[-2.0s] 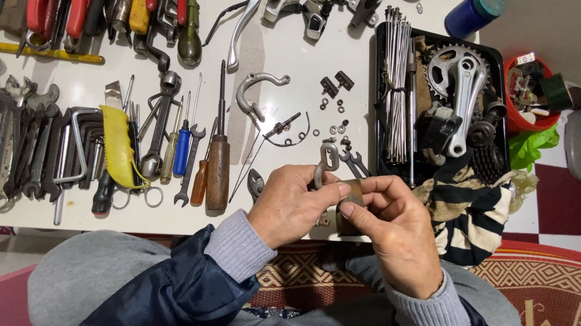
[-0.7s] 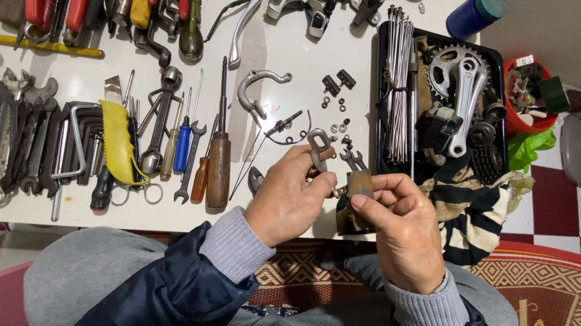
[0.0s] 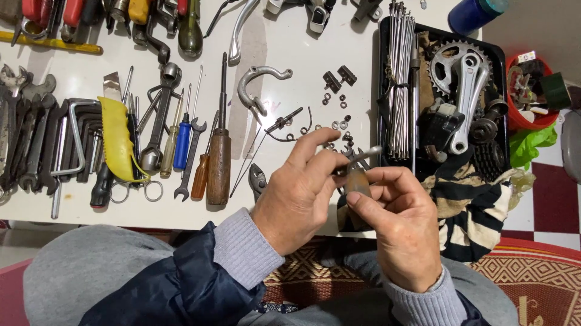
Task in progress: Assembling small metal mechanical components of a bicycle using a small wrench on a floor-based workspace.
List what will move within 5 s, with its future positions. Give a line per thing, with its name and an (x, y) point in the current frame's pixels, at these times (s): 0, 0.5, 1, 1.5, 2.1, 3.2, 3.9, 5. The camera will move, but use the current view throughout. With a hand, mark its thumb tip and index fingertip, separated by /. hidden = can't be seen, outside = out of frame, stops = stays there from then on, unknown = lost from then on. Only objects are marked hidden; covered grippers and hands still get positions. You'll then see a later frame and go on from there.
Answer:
silver slotted brake caliper arm: (350, 162) (355, 172) (360, 178) (355, 172) (355, 174) (349, 164) (351, 169) (346, 167)
left hand: (329, 179)/(343, 163) (336, 181)/(349, 163) (343, 183)/(353, 168) (335, 179)/(348, 164) (333, 185)/(350, 164) (329, 176)/(344, 158) (331, 176)/(342, 158) (332, 172)/(344, 157)
right hand: (356, 202)/(364, 178) (355, 205)/(361, 181) (350, 203)/(358, 185) (353, 208)/(358, 185) (352, 201)/(356, 181) (350, 195)/(357, 171) (348, 201)/(353, 184) (357, 200)/(363, 181)

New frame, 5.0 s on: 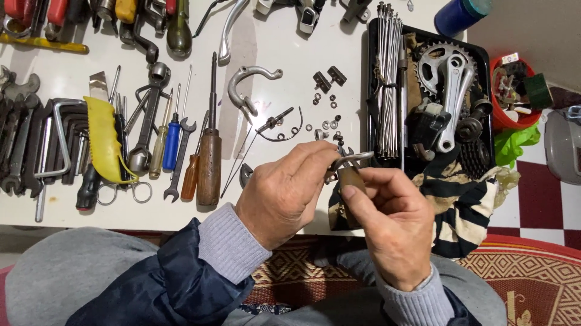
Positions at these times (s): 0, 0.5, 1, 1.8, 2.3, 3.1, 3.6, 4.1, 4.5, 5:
silver slotted brake caliper arm: (339, 163) (337, 158) (343, 162) (343, 163) (342, 165) (343, 165) (343, 161) (345, 162) (347, 162) (305, 143)
folded piece of sandpaper: (351, 187) (350, 188) (347, 183) (356, 179) (352, 181) (354, 182) (356, 178) (354, 180) (351, 184) (372, 176)
left hand: (324, 168)/(336, 153) (321, 167)/(334, 148) (325, 171)/(334, 153) (323, 174)/(337, 152) (323, 176)/(336, 156) (325, 175)/(337, 153) (322, 176)/(336, 155) (325, 176)/(338, 156) (326, 176)/(340, 153) (319, 153)/(297, 124)
right hand: (349, 196)/(355, 177) (349, 195)/(354, 177) (341, 185)/(350, 171) (353, 180)/(362, 164) (349, 179)/(356, 165) (352, 178)/(357, 162) (354, 180)/(361, 166) (354, 187)/(359, 171) (352, 189)/(353, 173) (375, 179)/(380, 162)

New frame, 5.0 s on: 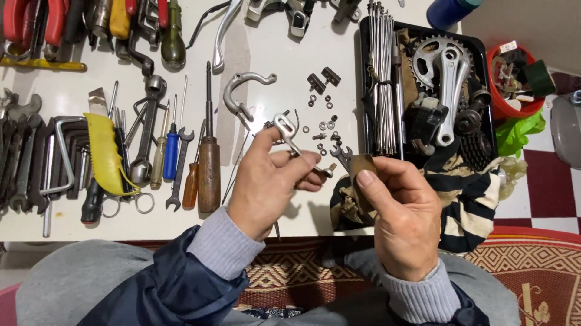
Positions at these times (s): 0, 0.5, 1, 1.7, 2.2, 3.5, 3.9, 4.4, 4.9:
silver slotted brake caliper arm: (296, 149) (316, 173) (309, 157) (313, 158) (312, 158) (309, 158) (310, 159) (330, 199) (333, 204)
folded piece of sandpaper: (363, 177) (359, 180) (362, 194) (363, 194) (364, 188) (369, 185) (371, 184) (364, 189) (360, 190)
left hand: (309, 158)/(288, 131) (322, 173)/(308, 139) (331, 192)/(336, 182) (332, 193)/(331, 192) (334, 195)/(332, 194) (333, 197)/(332, 191) (333, 199)/(332, 192) (329, 186)/(333, 182) (328, 184)/(331, 190)
right hand: (367, 180)/(371, 163) (363, 179)/(365, 163) (370, 191)/(367, 175) (368, 192)/(367, 176) (368, 184)/(366, 170) (375, 182)/(372, 167) (378, 180)/(376, 166) (371, 187)/(371, 171) (364, 186)/(362, 174)

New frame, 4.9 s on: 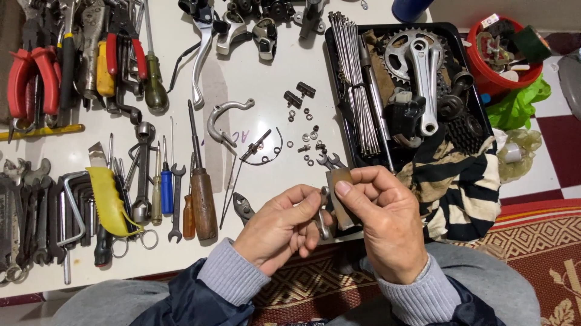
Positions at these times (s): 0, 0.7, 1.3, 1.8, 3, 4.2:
folded piece of sandpaper: (342, 196) (344, 194) (353, 191) (344, 197) (342, 203) (353, 183)
right hand: (344, 191)/(343, 180) (344, 188)/(350, 161) (355, 186)/(363, 154) (344, 192)/(348, 160) (339, 200)/(348, 175) (348, 191)/(352, 159)

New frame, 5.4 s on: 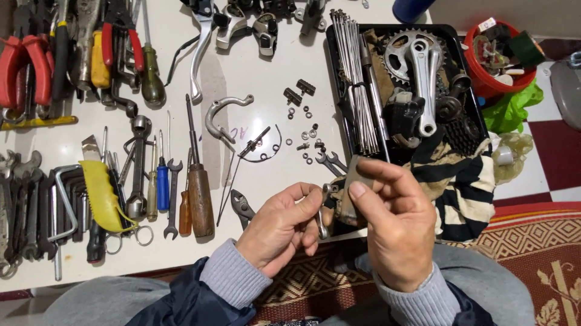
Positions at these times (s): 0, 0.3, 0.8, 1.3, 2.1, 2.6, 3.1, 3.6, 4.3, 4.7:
silver slotted brake caliper arm: (321, 211) (323, 211) (322, 208) (319, 213) (320, 215) (314, 209) (312, 199) (310, 193) (305, 185) (305, 185)
folded piece of sandpaper: (356, 188) (357, 186) (342, 194) (340, 198) (345, 196) (357, 199) (355, 206) (342, 207) (337, 211) (353, 191)
left hand: (315, 191)/(323, 194) (317, 192)/(325, 197) (316, 191)/(323, 195) (315, 191)/(324, 197) (318, 195)/(327, 198) (316, 192)/(328, 179) (311, 187)/(321, 157) (310, 194)/(308, 157) (305, 191)/(290, 158) (307, 189)/(290, 156)
right hand: (357, 192)/(361, 165) (357, 188)/(362, 162) (340, 203)/(345, 175) (340, 209)/(344, 178) (344, 205)/(351, 175) (358, 205)/(358, 174) (359, 208)/(355, 179) (342, 212)/(339, 181) (340, 215)/(333, 185) (352, 197)/(346, 174)

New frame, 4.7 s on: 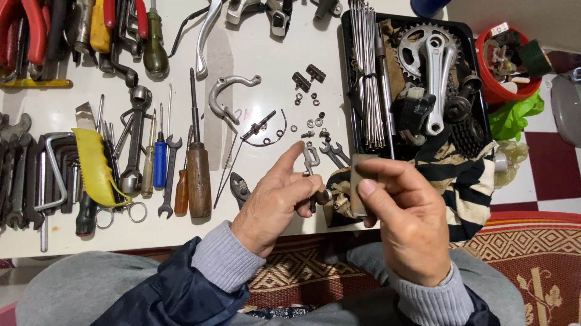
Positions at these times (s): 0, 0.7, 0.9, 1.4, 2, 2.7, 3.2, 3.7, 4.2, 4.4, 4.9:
silver slotted brake caliper arm: (311, 176) (323, 194) (323, 194) (328, 196) (330, 202) stops
folded piece of sandpaper: (363, 185) (353, 184) (352, 180) (349, 200) (359, 204) (358, 208) (354, 210) (354, 210) (358, 203) stops
left hand: (315, 179)/(297, 144) (312, 173)/(332, 174) (312, 173)/(330, 170) (320, 177)/(330, 185) (328, 190)/(331, 194) stops
right hand: (362, 191)/(357, 167) (359, 195)/(361, 173) (360, 194)/(362, 183) (355, 194)/(349, 176) (361, 196)/(359, 174) (362, 198)/(360, 176) (358, 200)/(358, 179) (358, 199)/(357, 178) (365, 193)/(364, 170) (360, 191)/(355, 170) (362, 193)/(360, 172)

